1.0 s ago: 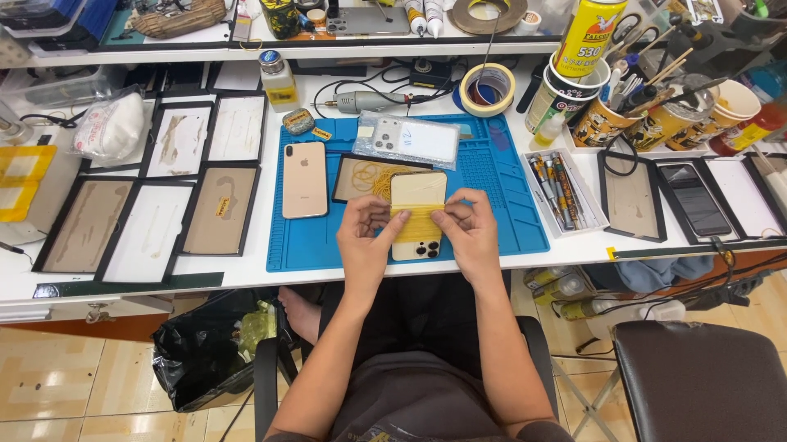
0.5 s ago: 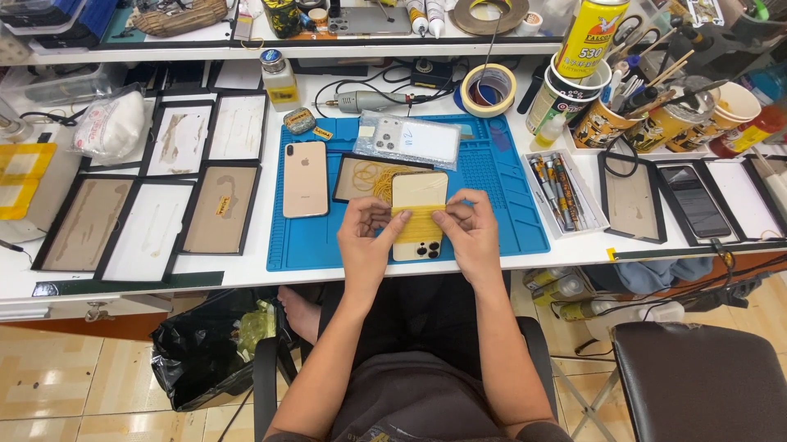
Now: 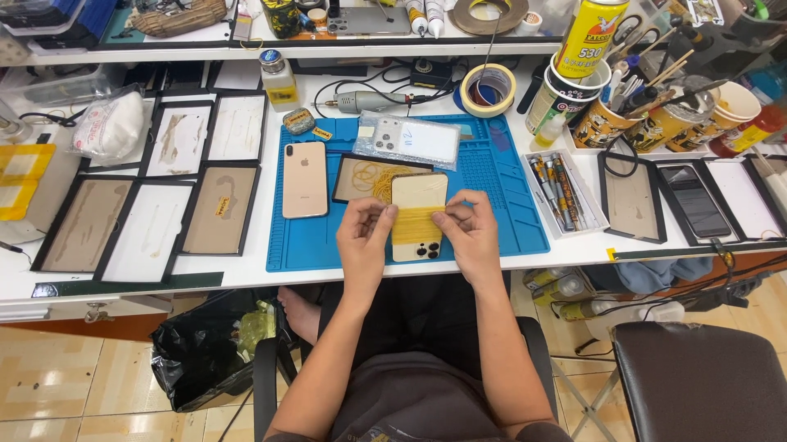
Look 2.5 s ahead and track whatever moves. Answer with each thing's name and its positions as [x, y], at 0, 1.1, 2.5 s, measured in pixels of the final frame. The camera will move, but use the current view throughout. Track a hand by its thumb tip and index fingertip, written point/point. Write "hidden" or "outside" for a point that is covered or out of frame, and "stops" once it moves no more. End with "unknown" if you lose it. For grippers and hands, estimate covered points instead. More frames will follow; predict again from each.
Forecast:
left hand: [396, 206]/[384, 207] [404, 207]/[395, 194] [394, 210]/[364, 174]
right hand: [439, 212]/[454, 205] [415, 225]/[437, 189] [434, 213]/[433, 188]

